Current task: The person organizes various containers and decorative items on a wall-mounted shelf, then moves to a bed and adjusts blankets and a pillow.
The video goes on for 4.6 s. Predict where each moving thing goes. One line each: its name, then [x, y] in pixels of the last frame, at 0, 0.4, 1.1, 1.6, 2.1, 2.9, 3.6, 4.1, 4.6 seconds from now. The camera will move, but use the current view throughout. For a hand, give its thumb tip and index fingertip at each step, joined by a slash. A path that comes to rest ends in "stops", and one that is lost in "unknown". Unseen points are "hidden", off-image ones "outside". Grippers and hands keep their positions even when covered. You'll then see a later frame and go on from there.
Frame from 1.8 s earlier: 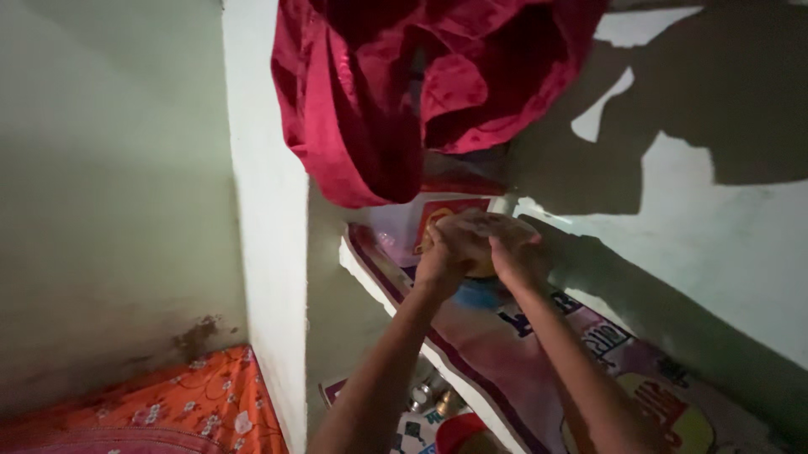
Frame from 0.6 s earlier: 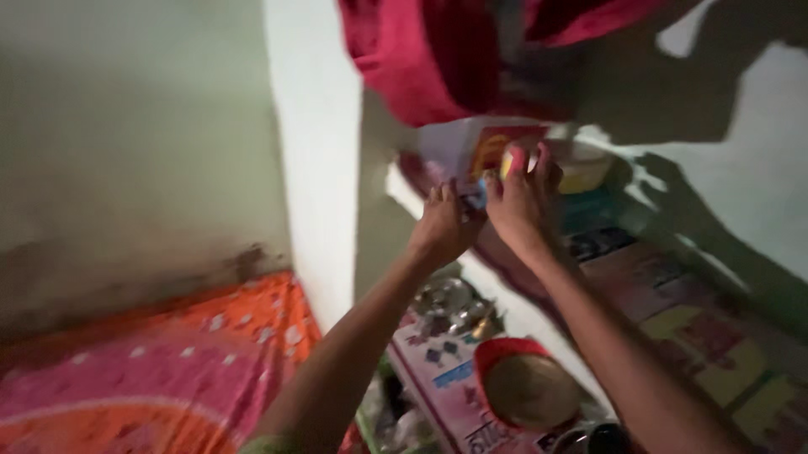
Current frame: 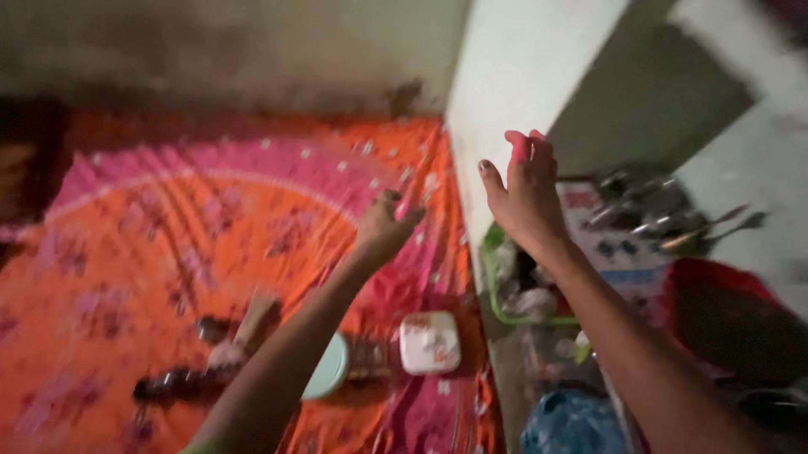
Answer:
round container with mint green lid: [324, 366] [324, 366] [307, 329] [305, 350] [299, 371] [434, 240] outside outside outside
left hand: [421, 209]/[396, 195] [322, 322]/[305, 318] [287, 352]/[270, 361] [290, 381]/[287, 378] [263, 414]/[259, 404] [343, 238]/[354, 243] outside/[771, 90] outside outside
right hand: [485, 167]/[511, 136] [360, 282]/[372, 257] [323, 325]/[330, 301] [329, 347]/[337, 324] [326, 372]/[342, 339] [506, 255]/[548, 211] outside outside outside

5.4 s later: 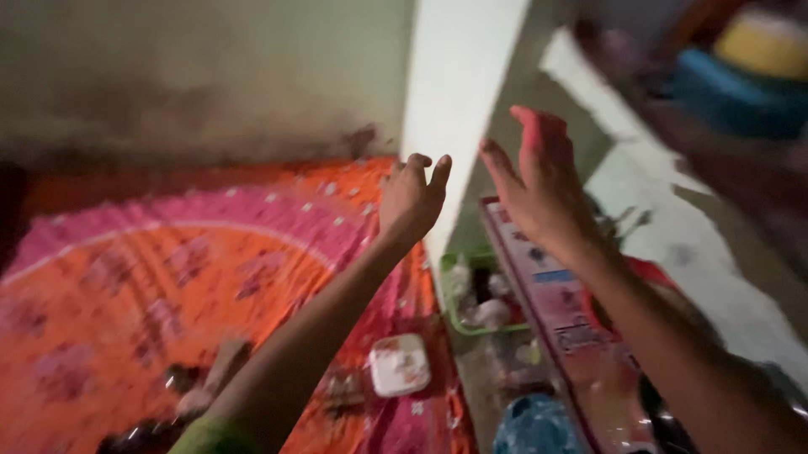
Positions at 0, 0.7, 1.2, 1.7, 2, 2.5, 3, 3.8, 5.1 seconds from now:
white floral casserole: [399, 364] [399, 364] [392, 335] [384, 343] [390, 368] [402, 375] [484, 284] hidden outside
left hand: [446, 163]/[425, 167] [367, 333]/[362, 340] [372, 340]/[356, 341] [371, 357]/[358, 355] [375, 376]/[361, 365] [381, 381]/[364, 354] [445, 284]/[424, 252] unknown
right hand: [481, 150]/[516, 111] [393, 297]/[406, 284] [399, 333]/[415, 316] [392, 353]/[413, 330] [401, 375]/[420, 350] [419, 378]/[435, 357] [524, 295]/[582, 247] unknown

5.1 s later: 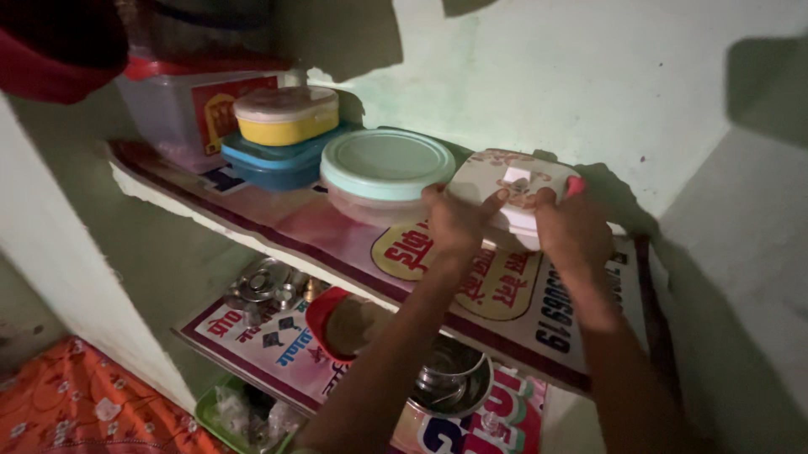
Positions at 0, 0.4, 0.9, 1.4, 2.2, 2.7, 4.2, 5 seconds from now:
white floral casserole: [514, 195] [501, 183] [512, 198] stops
red plastic jug: outside outside outside outside outside outside [182, 322] [373, 26]
left hand: [502, 195]/[445, 190] [475, 188]/[435, 185] [291, 241]/[258, 228] [54, 452]/outside outside outside [160, 236]/[194, 225] outside
right hand: [546, 192]/[567, 194] [521, 168]/[562, 165] [289, 232]/[319, 177] [107, 404]/[117, 348] outside outside [330, 169]/[406, 85] outside

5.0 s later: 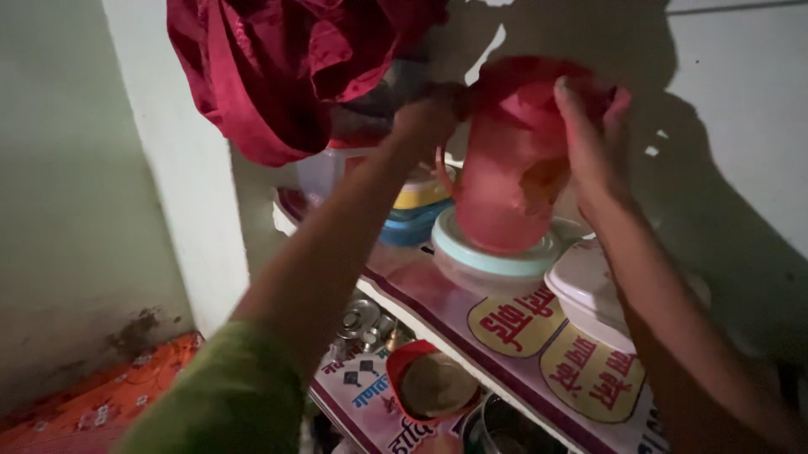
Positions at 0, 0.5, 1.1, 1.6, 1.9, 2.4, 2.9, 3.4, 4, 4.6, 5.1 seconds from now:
red plastic jug: [520, 154] [536, 165] [684, 141] stops
clear idol case with black cord: outside outside outside outside outside outside outside outside [517, 315] outside outside
left hand: [472, 111]/[472, 101] [477, 130]/[477, 106] [361, 250]/[354, 255] [233, 394]/[225, 406] outside outside outside outside [489, 349]/[458, 293] outside outside
right hand: [564, 87]/[593, 72] [563, 128]/[604, 104] [400, 229]/[418, 195] [279, 354]/[289, 324] outside outside outside outside [536, 371]/[567, 312] outside outside

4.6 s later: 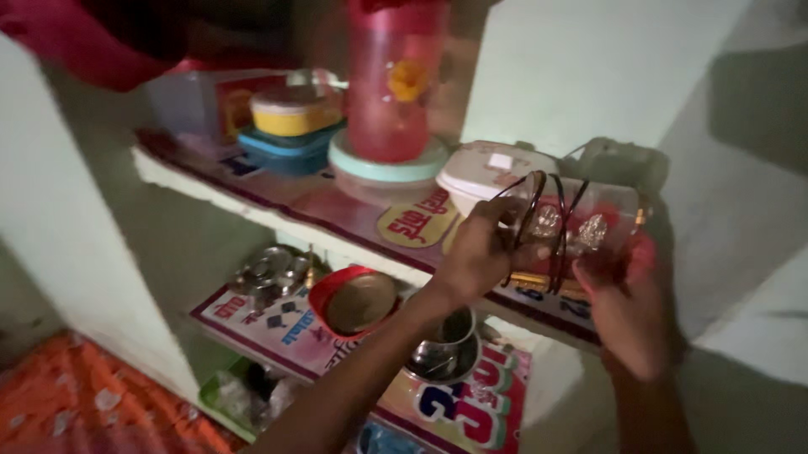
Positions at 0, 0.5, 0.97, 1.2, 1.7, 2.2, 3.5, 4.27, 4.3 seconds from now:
clear idol case with black cord: [574, 232] [637, 266] [652, 264] [657, 260] [647, 253] [642, 244] [576, 206] stops
left hand: [546, 250]/[529, 203] [594, 272]/[591, 244] [623, 289]/[619, 247] [638, 299]/[604, 267] [564, 302]/[536, 268] [611, 190]/[605, 197] [403, 218]/[400, 217] outside outside
right hand: [576, 263]/[598, 228] [619, 285]/[678, 259] [605, 312]/[699, 281] [619, 287]/[693, 280] [575, 278]/[699, 265] [574, 262]/[675, 251] [476, 252]/[538, 243] [8, 452]/[33, 354] outside/[4, 375]

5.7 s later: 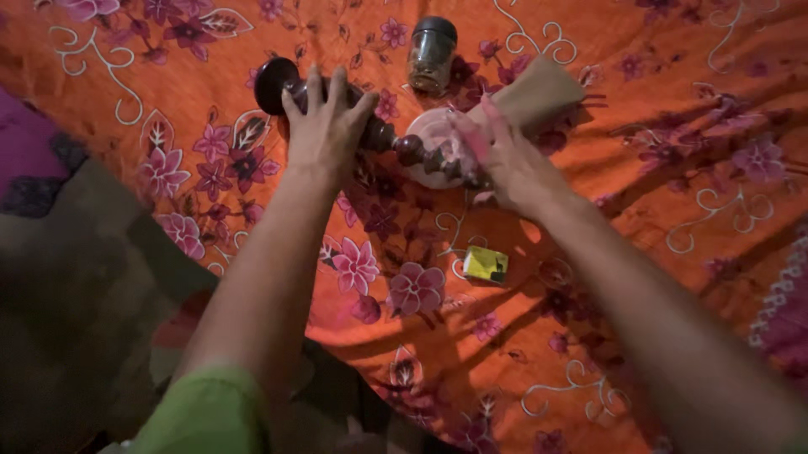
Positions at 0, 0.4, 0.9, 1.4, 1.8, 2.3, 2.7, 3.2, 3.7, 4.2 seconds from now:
dark turned wooden ornament: [353, 124] [354, 166] [484, 237] hidden hidden hidden hidden hidden hidden hidden
small round pink container: [441, 145] [456, 158] [609, 248] hidden hidden hidden hidden hidden hidden hidden
left hand: [341, 145]/[372, 90] [345, 174]/[377, 138] [470, 279]/[450, 194] unknown
right hand: [491, 187]/[453, 116] [456, 206]/[457, 121] [567, 299]/[644, 197] unknown

